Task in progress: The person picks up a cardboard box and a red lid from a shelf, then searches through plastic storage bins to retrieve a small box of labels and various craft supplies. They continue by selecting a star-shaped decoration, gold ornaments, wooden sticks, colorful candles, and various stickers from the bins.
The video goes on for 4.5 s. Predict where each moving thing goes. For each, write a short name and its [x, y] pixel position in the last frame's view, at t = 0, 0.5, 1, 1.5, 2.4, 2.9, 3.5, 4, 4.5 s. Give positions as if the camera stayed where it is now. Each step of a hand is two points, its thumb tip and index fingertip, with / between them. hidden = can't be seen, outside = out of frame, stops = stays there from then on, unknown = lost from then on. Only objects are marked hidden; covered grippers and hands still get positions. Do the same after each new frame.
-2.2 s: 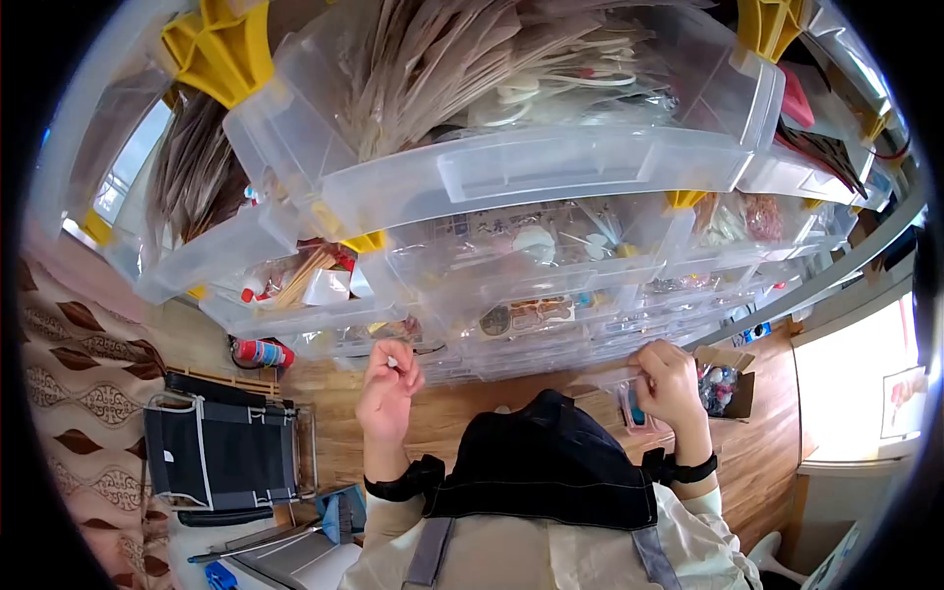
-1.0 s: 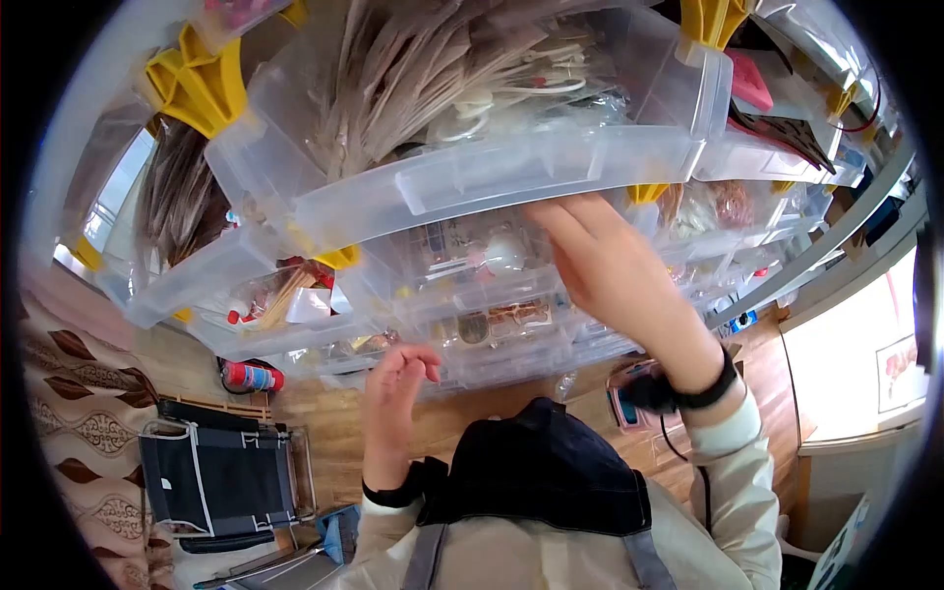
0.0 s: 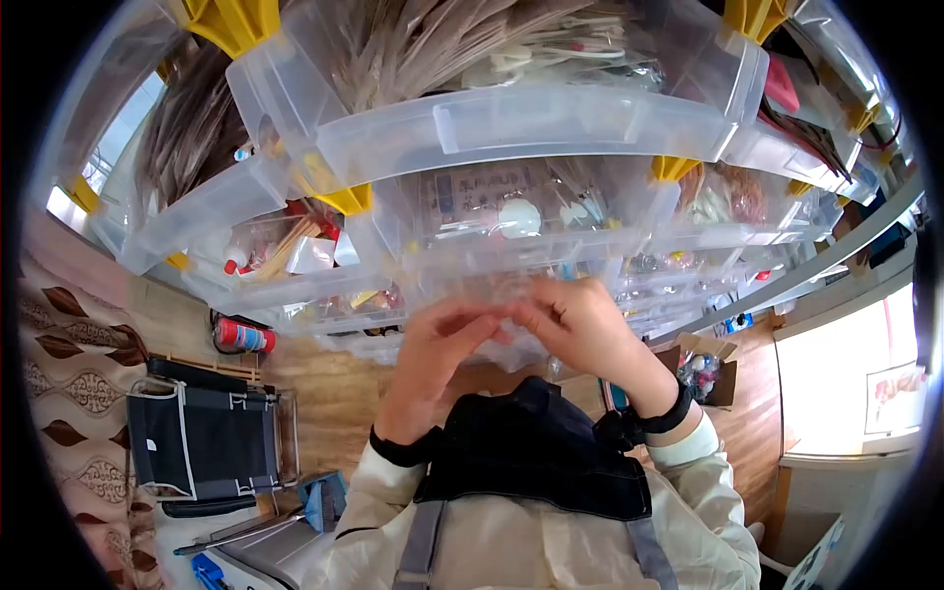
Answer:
clear plastic bag: [499, 307] [343, 318] [341, 288] [335, 280] [355, 266] [347, 276] [349, 276] [359, 285] [352, 288]
left hand: [494, 316]/[506, 296] [341, 311]/[345, 315] [329, 288]/[346, 286] [340, 271]/[350, 285] [335, 265]/[347, 270] [336, 269]/[342, 279] [339, 273]/[343, 284] [333, 277]/[336, 280] [318, 273]/[328, 281]
right hand: [516, 309]/[526, 306] [535, 203]/[538, 180] [516, 239]/[517, 201] [572, 208]/[556, 181] unknown

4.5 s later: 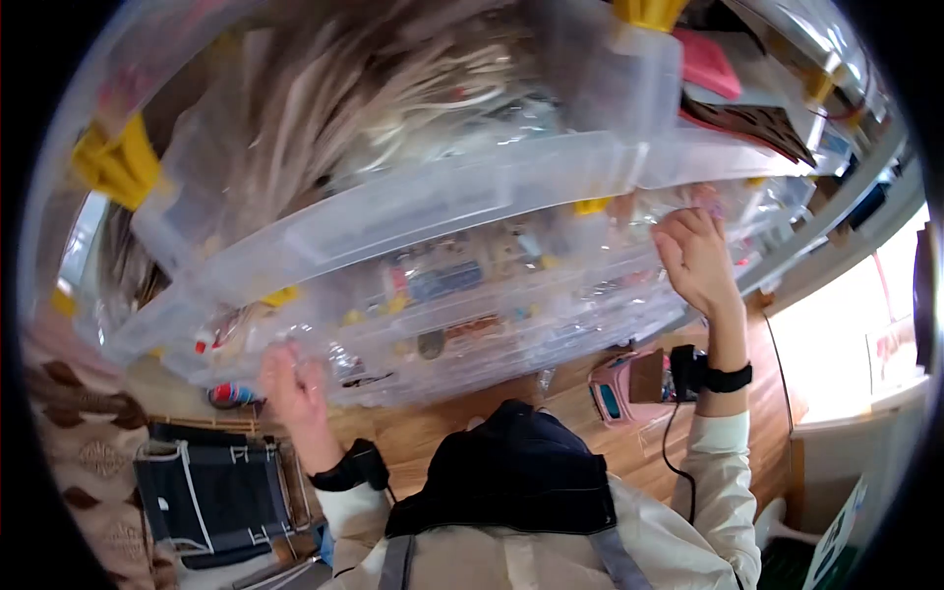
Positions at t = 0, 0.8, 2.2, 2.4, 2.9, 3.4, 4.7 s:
clear plastic bag: [305, 358] [290, 351] [299, 353] [297, 359] [298, 376] [298, 371] [303, 363]
left hand: [273, 348]/[283, 355] [303, 350]/[311, 350] [284, 357]/[295, 357] [285, 359]/[293, 359] [275, 365]/[280, 360] [277, 379]/[287, 361] [294, 366]/[311, 359]
right hand: [667, 237]/[665, 231] [407, 247]/[407, 232] [673, 221]/[671, 203] [676, 221]/[684, 194] [679, 224]/[683, 205] [682, 235]/[691, 213] [499, 234]/[504, 220]

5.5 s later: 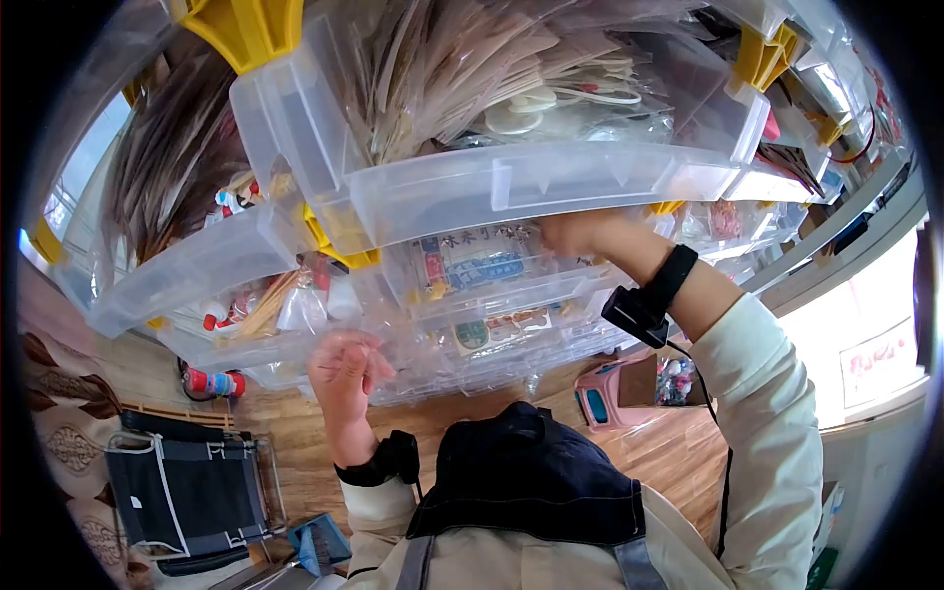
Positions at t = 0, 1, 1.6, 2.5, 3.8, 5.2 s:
clear plastic bag: [351, 342] [349, 329] [368, 350] [400, 364] [401, 380] [408, 361]
small flat pack of thin sticks: hidden hidden [536, 341] hidden [432, 413] [420, 410]
left hand: [351, 345]/[372, 339] [351, 339]/[366, 336] [348, 341]/[374, 332] [390, 368]/[449, 354] [388, 383]/[431, 359] [359, 374]/[360, 329]
right hand: [549, 237]/[543, 219] [553, 252]/[547, 225] [578, 345]/[559, 328] [462, 373]/[412, 326] [486, 399]/[459, 398] [497, 411]/[495, 410]

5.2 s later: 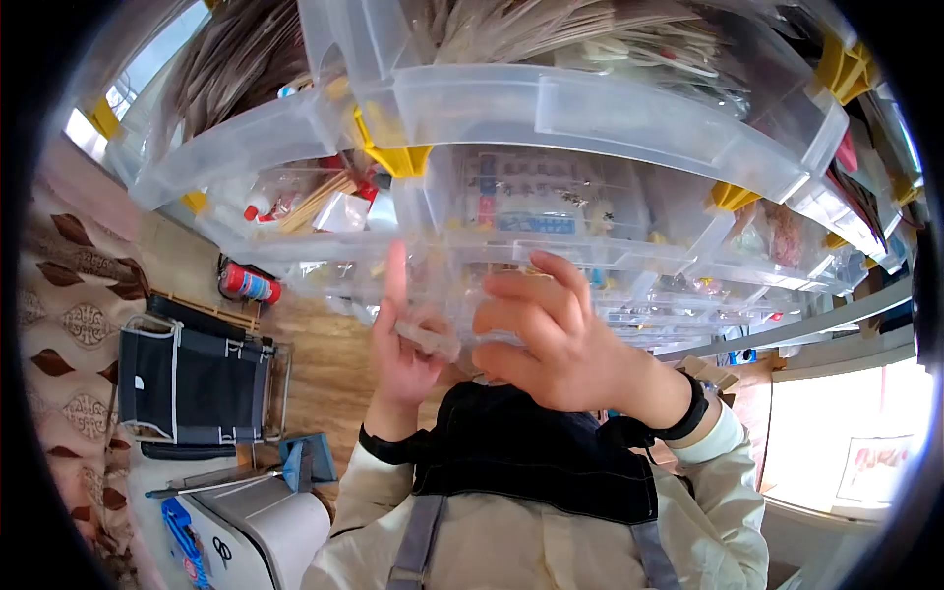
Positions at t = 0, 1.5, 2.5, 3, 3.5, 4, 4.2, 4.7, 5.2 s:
clear plastic bag: [431, 288] [367, 306] [355, 311] [361, 316] [371, 295] [400, 293] [399, 299] [373, 306] [346, 306]
small flat pack of thin sticks: [428, 339] [367, 353] [356, 353] [361, 356] [380, 341] [411, 338] [414, 347] [396, 349] [402, 335]
left hand: [376, 286]/[392, 246] [325, 308]/[349, 267] [316, 315]/[345, 278] [321, 317]/[350, 280] [330, 307]/[364, 268] [342, 312]/[386, 254] [338, 324]/[380, 262] [323, 335]/[365, 268] [342, 318]/[394, 261]
right hand: [501, 358]/[498, 354] [611, 222]/[610, 206] [590, 178]/[598, 180] [567, 195]/[577, 190] [591, 176]/[593, 165] [557, 344]/[556, 323] [519, 340]/[514, 318] [543, 346]/[518, 325] [406, 333]/[377, 312]

